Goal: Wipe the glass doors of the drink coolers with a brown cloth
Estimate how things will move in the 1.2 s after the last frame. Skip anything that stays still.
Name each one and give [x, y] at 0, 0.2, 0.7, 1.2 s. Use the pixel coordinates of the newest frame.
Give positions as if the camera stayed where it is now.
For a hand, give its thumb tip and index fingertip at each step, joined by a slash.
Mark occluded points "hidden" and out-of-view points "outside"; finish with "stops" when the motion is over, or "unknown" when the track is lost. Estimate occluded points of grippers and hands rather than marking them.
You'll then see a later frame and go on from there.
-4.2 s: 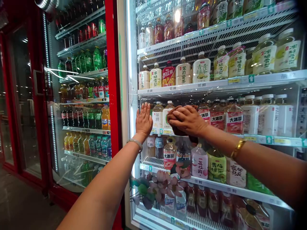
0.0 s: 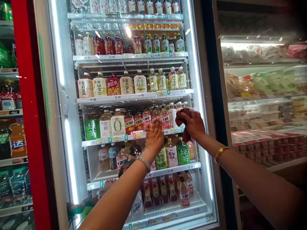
left hand: [162, 131]/[162, 119] [173, 125]/[173, 113] [177, 117]/[178, 104] [177, 93]/[179, 77]

